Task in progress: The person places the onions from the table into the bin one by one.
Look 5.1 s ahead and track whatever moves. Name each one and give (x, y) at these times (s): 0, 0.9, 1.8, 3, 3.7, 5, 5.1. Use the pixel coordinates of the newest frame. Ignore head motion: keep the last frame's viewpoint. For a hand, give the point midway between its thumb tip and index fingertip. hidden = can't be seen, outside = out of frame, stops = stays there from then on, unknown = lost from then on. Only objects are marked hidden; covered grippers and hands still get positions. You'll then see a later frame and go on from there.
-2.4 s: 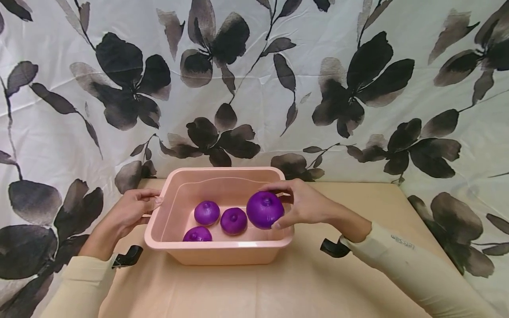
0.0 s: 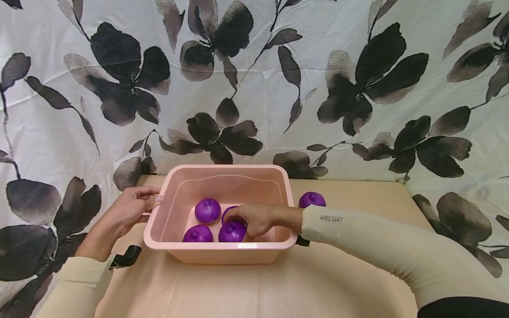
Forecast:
purple onion: (312, 201) (312, 201) (314, 204) (320, 199) (315, 200) (283, 194) (281, 193)
right hand: (241, 237) (271, 195) (319, 202) (324, 199) (319, 200) (288, 193) (286, 192)

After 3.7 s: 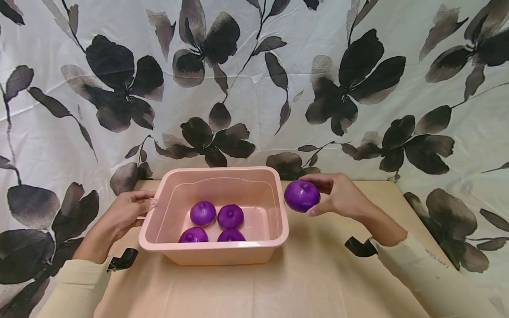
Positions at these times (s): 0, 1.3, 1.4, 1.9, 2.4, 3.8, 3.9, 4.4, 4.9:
purple onion: (301, 196) (270, 191) (269, 190) (261, 189) (254, 192) (246, 204) (246, 205) (248, 209) (248, 216)
right hand: (308, 197) (278, 191) (276, 190) (265, 192) (259, 195) (252, 210) (252, 212) (255, 214) (257, 220)

